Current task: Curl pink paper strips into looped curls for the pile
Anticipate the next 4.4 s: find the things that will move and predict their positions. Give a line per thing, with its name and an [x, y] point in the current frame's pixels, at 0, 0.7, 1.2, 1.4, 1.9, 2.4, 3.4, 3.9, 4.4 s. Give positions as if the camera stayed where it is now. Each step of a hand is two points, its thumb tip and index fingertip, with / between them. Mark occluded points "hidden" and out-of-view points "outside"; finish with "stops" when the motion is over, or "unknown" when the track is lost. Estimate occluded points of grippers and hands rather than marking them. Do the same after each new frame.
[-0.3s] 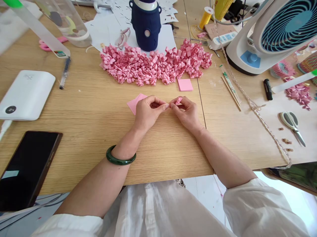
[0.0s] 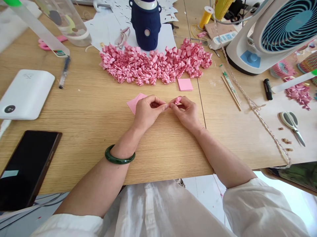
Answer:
left hand: [171, 105]/[165, 106] [169, 103]/[164, 105] [167, 94]/[167, 102] [170, 100]/[171, 102] [167, 102]/[169, 104] [166, 103]/[168, 102] [166, 104]/[166, 105] [168, 105]/[165, 106] [169, 102]/[165, 107]

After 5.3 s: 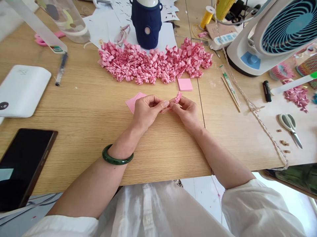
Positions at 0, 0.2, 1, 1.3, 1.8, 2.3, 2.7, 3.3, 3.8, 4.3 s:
pink fringed paper strip with curls: [177, 99] [177, 98] [179, 123] [182, 123] stops
left hand: [170, 101]/[165, 107] [170, 101]/[165, 107] [179, 115]/[171, 115] [182, 115]/[176, 115] [182, 115]/[171, 116] [182, 114]/[177, 114] [180, 114]/[178, 112] [182, 116]/[176, 116] stops
right hand: [167, 102]/[168, 104] [167, 102]/[168, 104] [178, 134]/[174, 134] [182, 133]/[178, 134] stops

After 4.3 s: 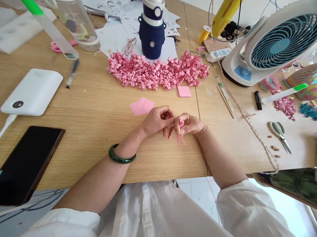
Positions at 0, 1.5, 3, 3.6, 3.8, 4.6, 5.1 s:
pink fringed paper strip with curls: [181, 124] [181, 124] [177, 106] stops
left hand: [182, 120]/[173, 119] [180, 118]/[179, 117] [168, 103]/[168, 106] [170, 106]/[170, 107] [168, 106]/[169, 108] [168, 106]/[168, 109] [168, 107]/[171, 108]
right hand: [181, 133]/[177, 134] [180, 132]/[177, 134] [173, 111]/[171, 113] [170, 106]/[171, 108] stops

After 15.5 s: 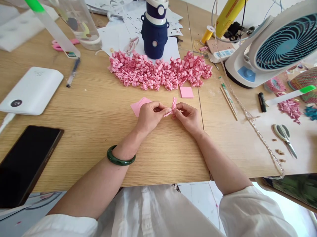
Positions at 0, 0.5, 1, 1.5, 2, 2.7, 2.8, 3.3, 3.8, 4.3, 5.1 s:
right hand: [172, 109]/[172, 111] [170, 110]/[171, 112] [172, 109]/[172, 111] [173, 107]/[174, 109] [170, 109]/[172, 111] [171, 110]/[172, 112] [171, 110]/[172, 112] [171, 113]/[171, 113] [170, 115]/[171, 114] [174, 109]/[172, 112] [171, 111]/[172, 115]

